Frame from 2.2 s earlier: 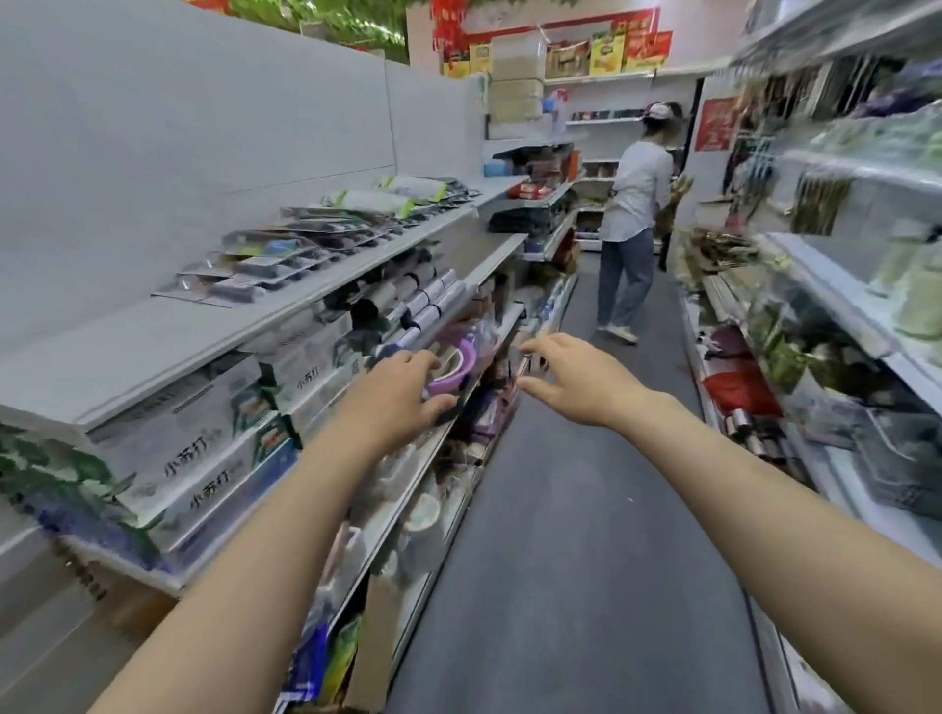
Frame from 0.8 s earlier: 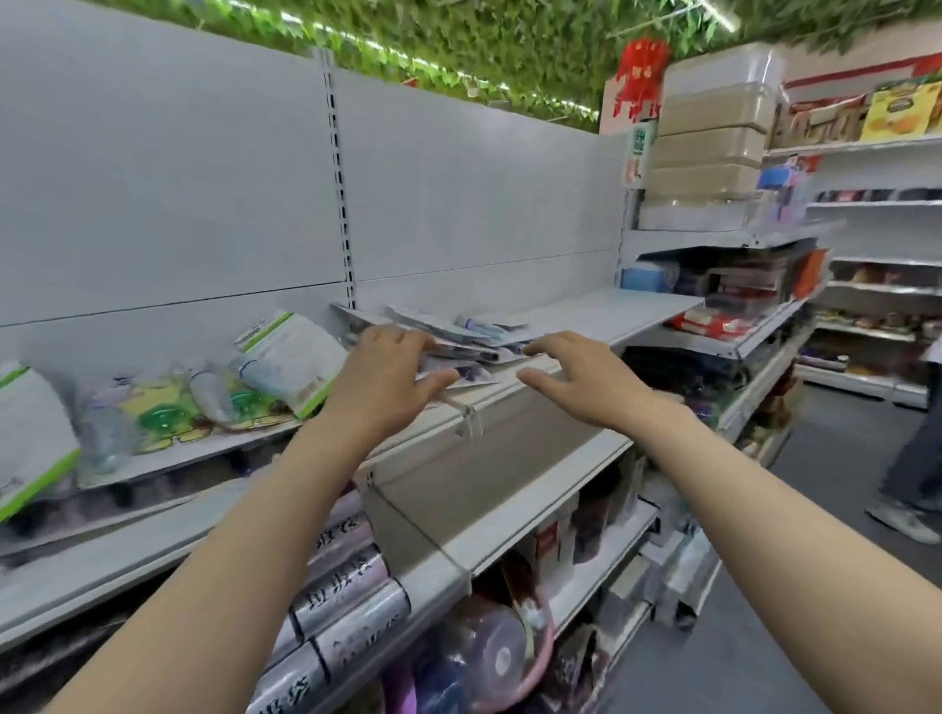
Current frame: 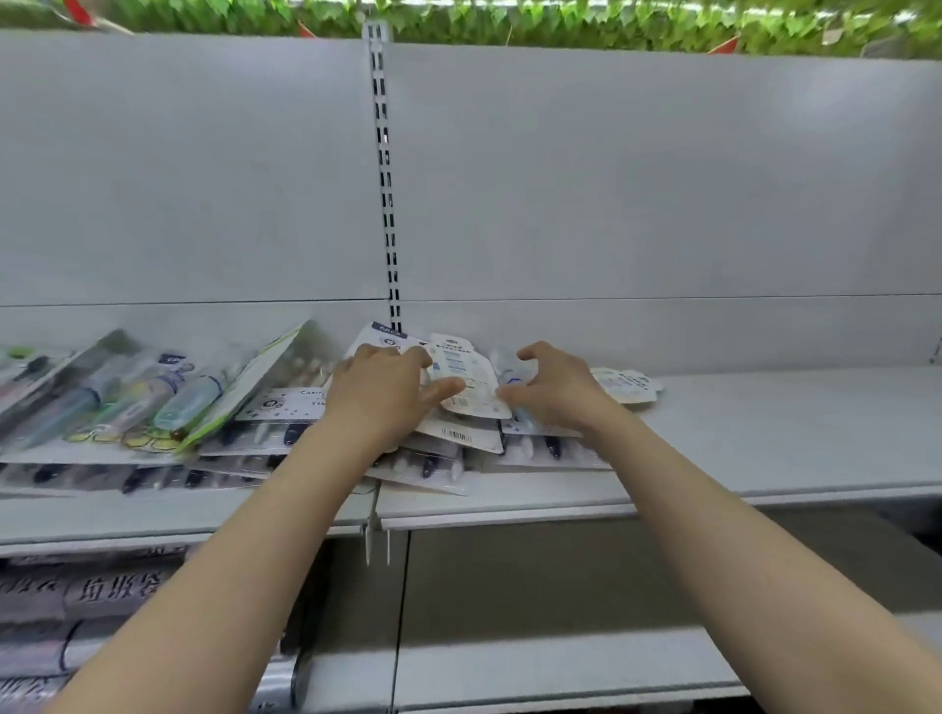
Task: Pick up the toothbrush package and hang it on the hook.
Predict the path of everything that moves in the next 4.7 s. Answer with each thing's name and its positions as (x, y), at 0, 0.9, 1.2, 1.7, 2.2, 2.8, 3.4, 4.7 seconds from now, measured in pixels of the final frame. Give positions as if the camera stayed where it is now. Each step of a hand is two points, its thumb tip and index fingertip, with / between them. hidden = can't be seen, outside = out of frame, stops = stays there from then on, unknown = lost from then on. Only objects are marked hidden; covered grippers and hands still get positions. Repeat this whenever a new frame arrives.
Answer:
yellow bear toothbrush pack: (465, 377) (500, 359) (509, 332) (409, 343) outside hidden hidden outside
blue toothbrush in clear tube: (514, 380) (549, 334) (550, 328) (441, 300) outside outside outside outside
left hand: (460, 378)/(425, 362) (503, 360)/(485, 352) (518, 332)/(506, 336) (407, 345)/(411, 359) outside unknown
right hand: (495, 391)/(521, 356) (546, 358)/(550, 329) (545, 360)/(545, 330) (427, 369)/(426, 333) outside outside outside outside

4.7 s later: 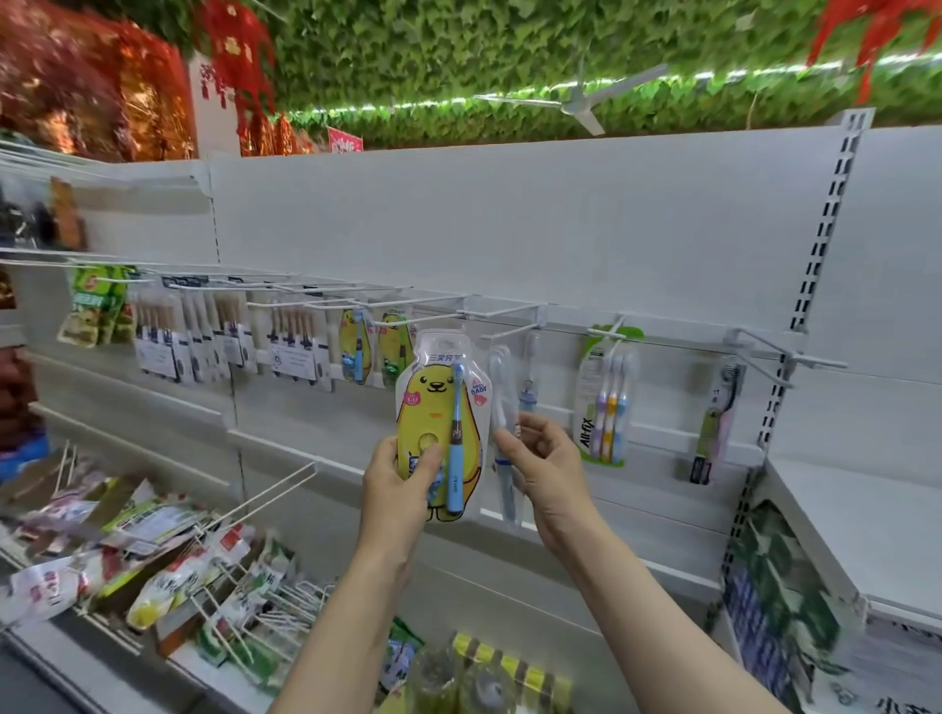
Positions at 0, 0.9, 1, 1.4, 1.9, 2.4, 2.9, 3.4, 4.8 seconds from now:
yellow bear toothbrush pack: (443, 427) (439, 415) (439, 411) (436, 408) (397, 423) (290, 398) (249, 367) (285, 357) (345, 343)
blue toothbrush in clear tube: (505, 433) (516, 405) (520, 401) (526, 395) stops
left hand: (437, 443)/(434, 442) (431, 428)/(427, 426) (432, 424)/(428, 422) (427, 421)/(424, 420) (384, 432)/(383, 430) (271, 410)/(275, 410) (229, 376)/(233, 381) (269, 366)/(270, 368) (323, 440)/(342, 416)
right hand: (494, 432)/(506, 419) (501, 405)/(518, 398) (507, 400)/(523, 393) (515, 393)/(532, 388) (416, 379)/(420, 385) (281, 359)/(303, 360) (240, 328)/(256, 330) (278, 324)/(294, 326) (352, 439)/(386, 432)

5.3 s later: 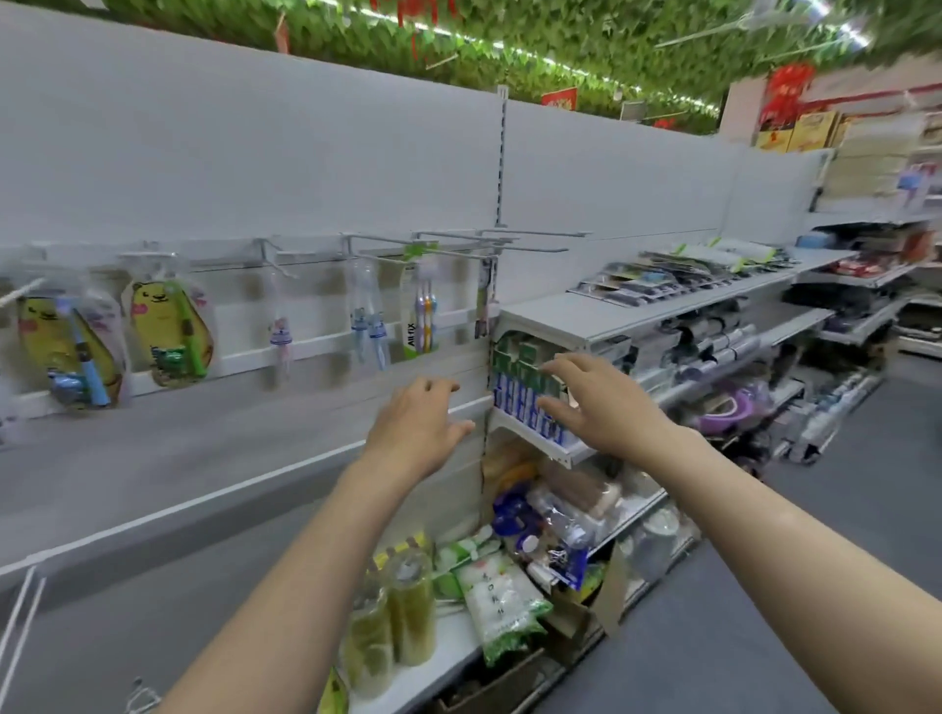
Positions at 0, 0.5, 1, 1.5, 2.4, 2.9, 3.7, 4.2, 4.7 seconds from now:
yellow bear toothbrush pack with blue toy: hidden hidden hidden hidden (764, 251) (764, 251) (763, 249) (783, 231) (786, 236)
left hand: (472, 418)/(454, 378) (715, 453)/(693, 419) (764, 374)/(747, 355) (808, 334)/(796, 320) (813, 263)/(802, 253) (793, 245)/(771, 244) (792, 242)/(770, 242) (799, 238)/(793, 235) (810, 245)/(810, 230)
right hand: (539, 397)/(541, 364) (776, 444)/(771, 408) (804, 371)/(799, 347) (838, 329)/(838, 314) (831, 264)/(826, 256) (789, 248)/(784, 244) (778, 241)/(776, 243) (806, 240)/(803, 238) (802, 226)/(789, 231)

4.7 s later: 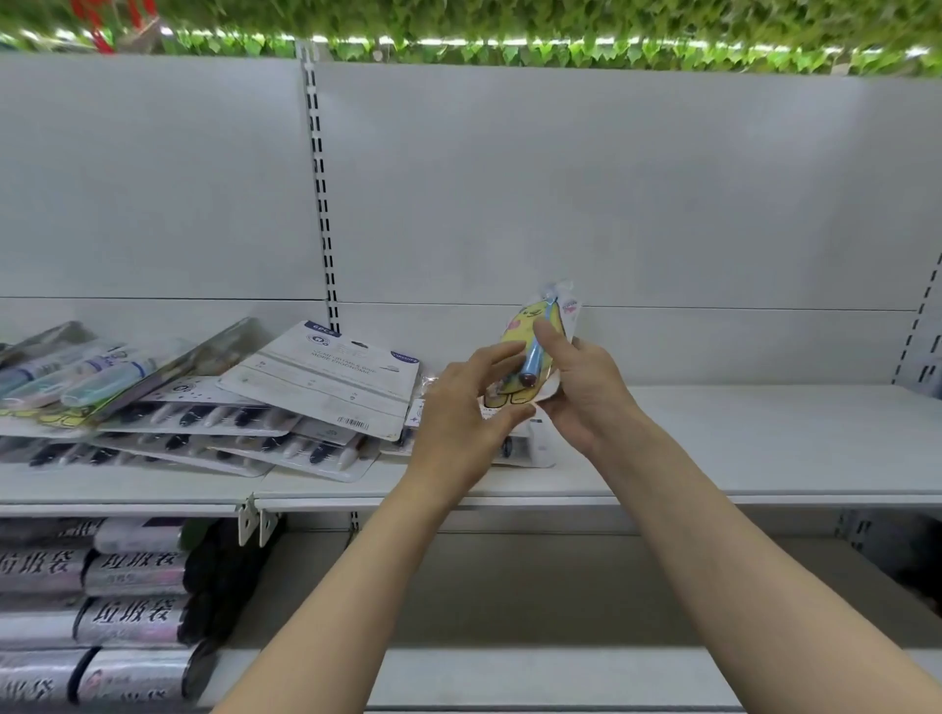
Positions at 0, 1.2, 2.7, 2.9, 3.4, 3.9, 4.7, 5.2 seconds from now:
yellow bear toothbrush pack with blue toy: (533, 350) (463, 351) (568, 380) (560, 368) (376, 354) outside outside outside
white six-piece toothbrush pack: (327, 378) (377, 369) (484, 401) (457, 390) (199, 369) outside hidden hidden
left hand: (530, 408)/(523, 345) (362, 346)/(328, 313) (492, 408)/(406, 380) (465, 390)/(416, 385) (117, 424)/(76, 409) outside unknown
right hand: (533, 323)/(521, 335) (464, 345)/(458, 344) (571, 377)/(563, 376) (565, 371)/(557, 365) (359, 349)/(357, 351) outside outside outside

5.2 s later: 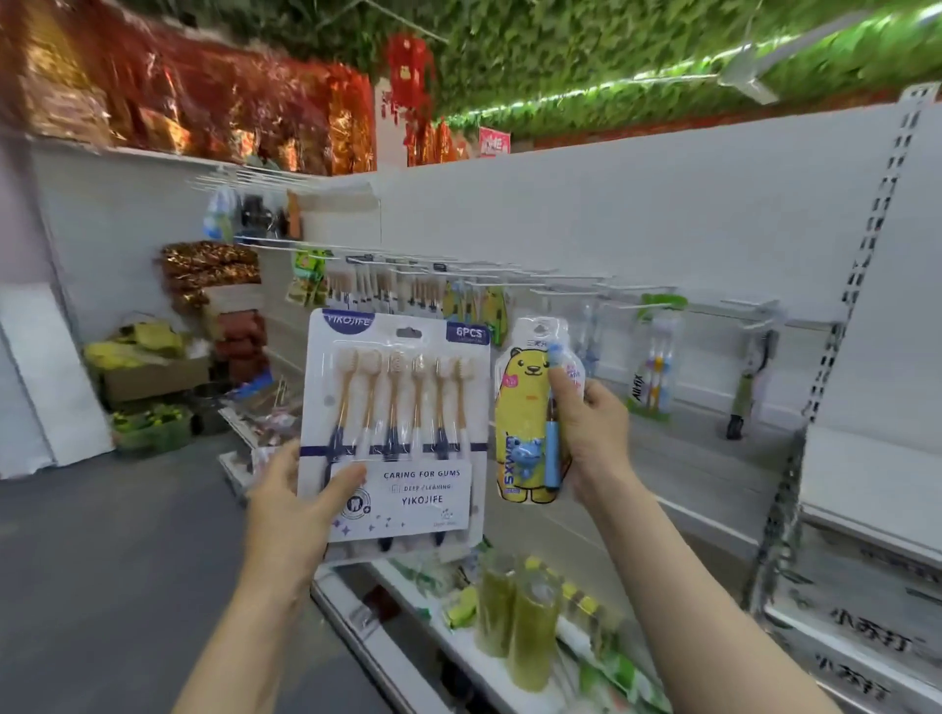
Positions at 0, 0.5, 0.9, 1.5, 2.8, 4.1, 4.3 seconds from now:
yellow bear toothbrush pack with blue toy: (536, 412) (422, 346) (398, 318) (420, 321) (425, 291) (442, 310) (442, 310)
white six-piece toothbrush pack: (395, 434) (311, 359) (312, 319) (340, 309) (350, 317) (387, 300) (400, 300)
left hand: (364, 465)/(343, 443) (291, 376)/(281, 362) (294, 333)/(287, 323) (321, 320)/(320, 310) (332, 328)/(334, 318) (377, 308)/(375, 304) (389, 308)/(386, 306)
right hand: (549, 372)/(543, 391) (422, 322)/(422, 332) (395, 294)/(396, 301) (397, 295)/(399, 299) (387, 276)/(397, 288) (398, 275)/(411, 272) (409, 276)/(421, 274)

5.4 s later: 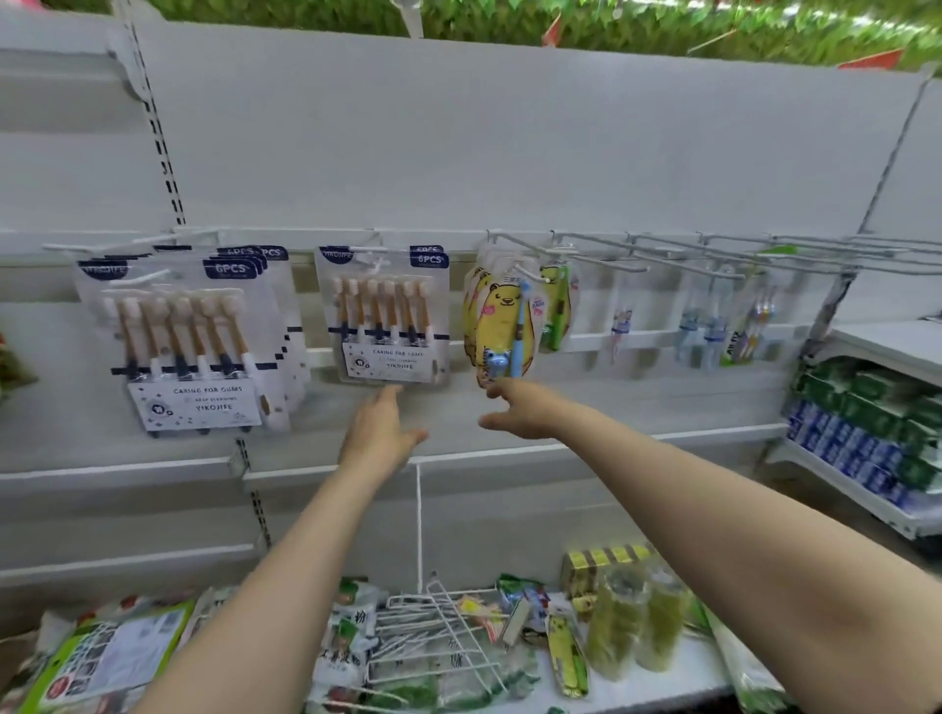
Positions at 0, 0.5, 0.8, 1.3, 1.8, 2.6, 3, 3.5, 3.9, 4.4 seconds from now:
left hand: (427, 431)/(398, 388) (840, 455)/(792, 389) outside outside outside outside outside outside outside outside
right hand: (479, 418)/(492, 391) outside/(931, 374) outside outside outside outside outside outside outside outside

